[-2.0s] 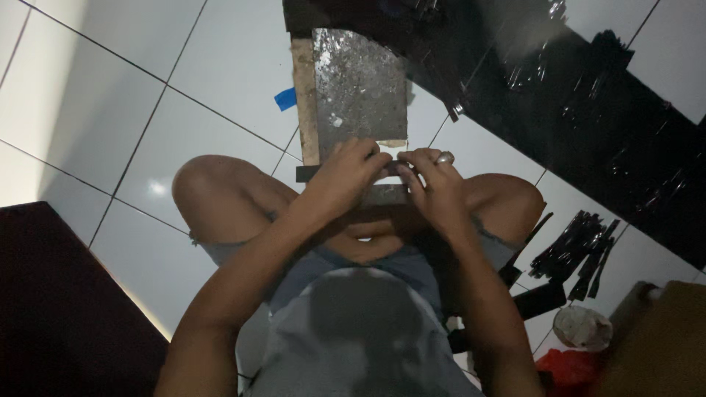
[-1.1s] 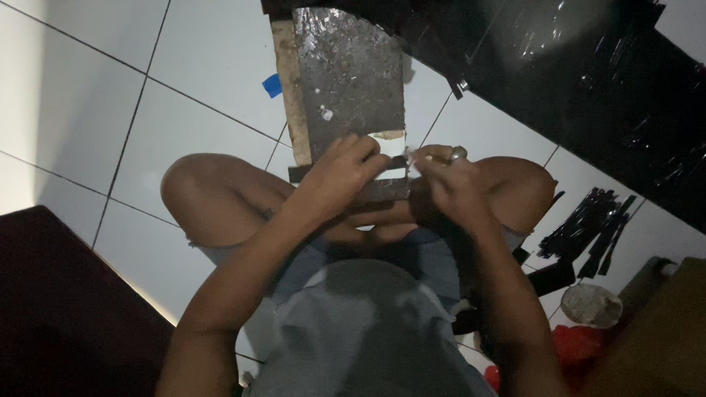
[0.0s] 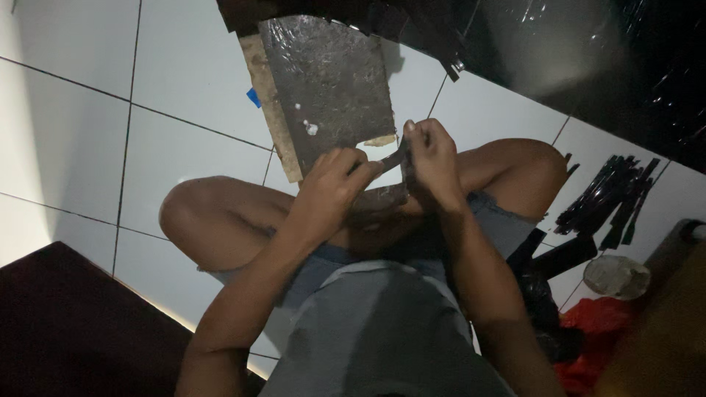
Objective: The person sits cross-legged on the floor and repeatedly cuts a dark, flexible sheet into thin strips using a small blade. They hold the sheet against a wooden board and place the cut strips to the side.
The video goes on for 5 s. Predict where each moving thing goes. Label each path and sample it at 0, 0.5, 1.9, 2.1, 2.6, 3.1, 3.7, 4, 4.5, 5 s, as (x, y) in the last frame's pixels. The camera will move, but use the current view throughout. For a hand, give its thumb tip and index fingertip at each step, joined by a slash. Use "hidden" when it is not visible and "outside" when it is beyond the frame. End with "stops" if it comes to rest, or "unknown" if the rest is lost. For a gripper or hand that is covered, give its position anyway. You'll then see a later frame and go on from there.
dark flexible strip: (384, 164) (395, 160) (483, 151) (379, 146) (327, 172) (319, 172) (319, 174) (351, 181) (376, 172) (387, 169)
left hand: (366, 179)/(381, 165) (369, 181)/(384, 165) (394, 178)/(398, 158) (375, 158)/(387, 146) (353, 189)/(355, 161) (365, 180)/(366, 161) (355, 187)/(366, 170) (377, 194)/(379, 168) (361, 190)/(376, 175) (362, 196)/(381, 175)
right hand: (410, 124)/(411, 139) (411, 115)/(413, 126) (539, 146)/(535, 150) (369, 254)/(373, 237) (391, 169)/(385, 150) (388, 172)/(379, 157) (411, 182)/(388, 163) (401, 152)/(400, 150) (402, 141)/(402, 151) (404, 135)/(406, 145)

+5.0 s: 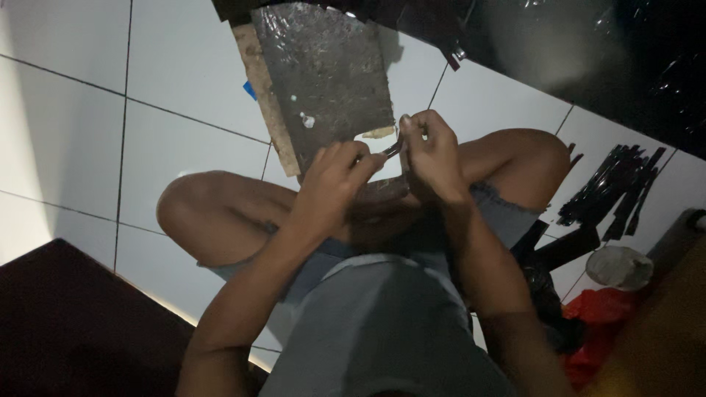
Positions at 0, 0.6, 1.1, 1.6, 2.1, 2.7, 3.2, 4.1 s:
dark flexible strip: (388, 153) (394, 150) (396, 147) (396, 141) (400, 131) (534, 43) hidden hidden
left hand: (363, 181)/(382, 159) (371, 171)/(382, 156) (371, 172)/(385, 158) (380, 171)/(390, 155) (382, 173)/(396, 152) (389, 172)/(395, 148) (392, 178)/(400, 156) (368, 170)/(373, 149)
right hand: (406, 118)/(408, 129) (403, 109)/(407, 120) (397, 104)/(403, 116) (393, 100)/(400, 110) (408, 91)/(411, 101) (518, 30)/(522, 25) (465, 26)/(472, 10) (404, 153)/(386, 137)

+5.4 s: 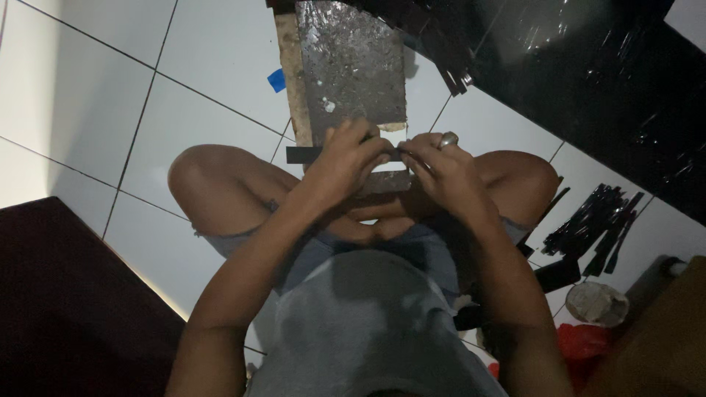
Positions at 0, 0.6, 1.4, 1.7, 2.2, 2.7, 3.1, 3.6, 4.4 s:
dark flexible strip: (346, 154) (354, 156) (395, 155) (402, 154) (409, 154) (414, 143) (432, 130) (427, 151) (346, 157)
left hand: (383, 160)/(389, 149) (379, 162)/(389, 154) (383, 168)/(395, 155) (387, 165)/(396, 155) (390, 164)/(400, 155) (392, 165)/(406, 152) (398, 168)/(418, 145) (415, 154)/(425, 137) (384, 168)/(390, 150)
right hand: (407, 160)/(403, 144) (430, 162)/(419, 141) (422, 132)/(416, 144) (423, 126)/(420, 139) (421, 119)/(422, 133) (421, 116)/(421, 128) (454, 102)/(453, 107) (430, 208)/(436, 189) (401, 165)/(403, 145)

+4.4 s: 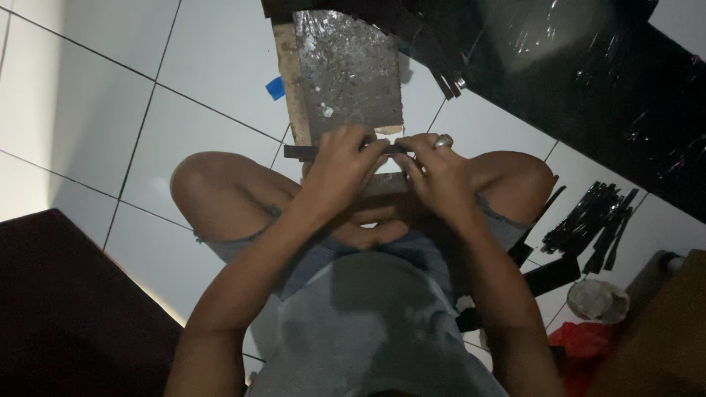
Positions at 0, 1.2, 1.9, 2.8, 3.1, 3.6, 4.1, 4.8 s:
dark flexible strip: (344, 151) (364, 166) (404, 153) (408, 155) (410, 152) (413, 141) (430, 133) (458, 73)
left hand: (383, 161)/(388, 143) (398, 162)/(401, 149) (388, 167)/(404, 152) (394, 162)/(409, 150) (394, 163)/(409, 150) (395, 162)/(411, 149) (401, 166)/(421, 146) (401, 167)/(419, 151)
right hand: (399, 158)/(400, 138) (409, 139)/(412, 145) (421, 129)/(417, 143) (417, 119)/(420, 132) (417, 118)/(418, 130) (416, 115)/(418, 128) (456, 111)/(452, 118) (474, 87)/(478, 79)

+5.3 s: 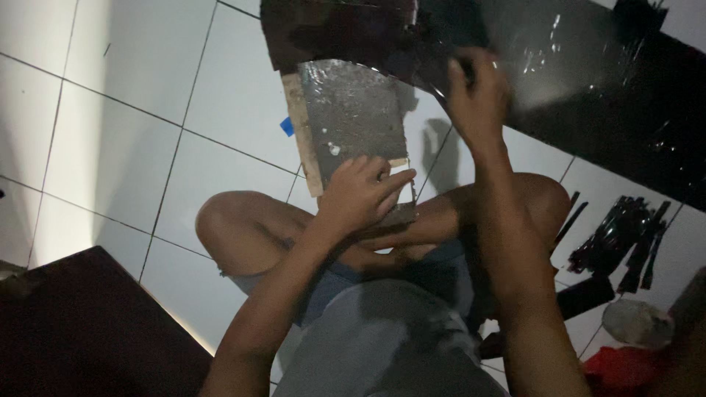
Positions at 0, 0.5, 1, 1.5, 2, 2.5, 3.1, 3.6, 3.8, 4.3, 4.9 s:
dark flexible strip: hidden (369, 15) (345, 163) (346, 183) (347, 185) (357, 184) (389, 178) (401, 177) (403, 176) (411, 173) (421, 169)
left hand: (395, 192)/(412, 174) (391, 189)/(403, 176) (370, 174)/(372, 155) (378, 186)/(382, 167) (369, 193)/(384, 178) (385, 193)/(395, 173) (380, 186)/(390, 176) (385, 185)/(393, 177) (386, 184)/(394, 176) (389, 186)/(398, 175) (396, 193)/(413, 175)
right hand: (454, 67)/(457, 57) (386, 40)/(369, 25) (392, 186)/(381, 172) (400, 179)/(394, 163) (410, 190)/(398, 174) (415, 164)/(413, 165) (415, 158)/(412, 168) (420, 153)/(419, 164) (421, 150)/(420, 162) (421, 148)/(425, 159) (433, 148)/(436, 157)

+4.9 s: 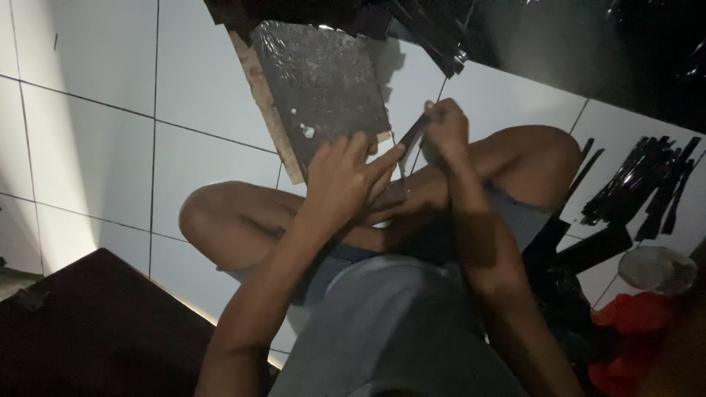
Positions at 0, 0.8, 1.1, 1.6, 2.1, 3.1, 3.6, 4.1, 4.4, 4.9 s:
dark flexible strip: (414, 133) (383, 151) (333, 160) (325, 157) (327, 163) (375, 159) (389, 155) (395, 151) (398, 149) (401, 142)
left hand: (384, 170)/(402, 149) (370, 164)/(372, 142) (341, 185)/(348, 157) (371, 166)/(374, 143) (364, 169)/(373, 156) (366, 177)/(375, 164) (373, 174)/(387, 156) (369, 172)/(382, 161) (373, 171)/(385, 160) (376, 172)/(388, 159)
right hand: (428, 104)/(432, 114) (421, 174)/(423, 163) (399, 158)/(392, 141) (392, 153)/(385, 135) (408, 156)/(389, 147) (401, 131)/(405, 141) (408, 124)/(412, 135) (413, 118)/(415, 130) (411, 114)/(414, 124) (411, 108)/(417, 118)

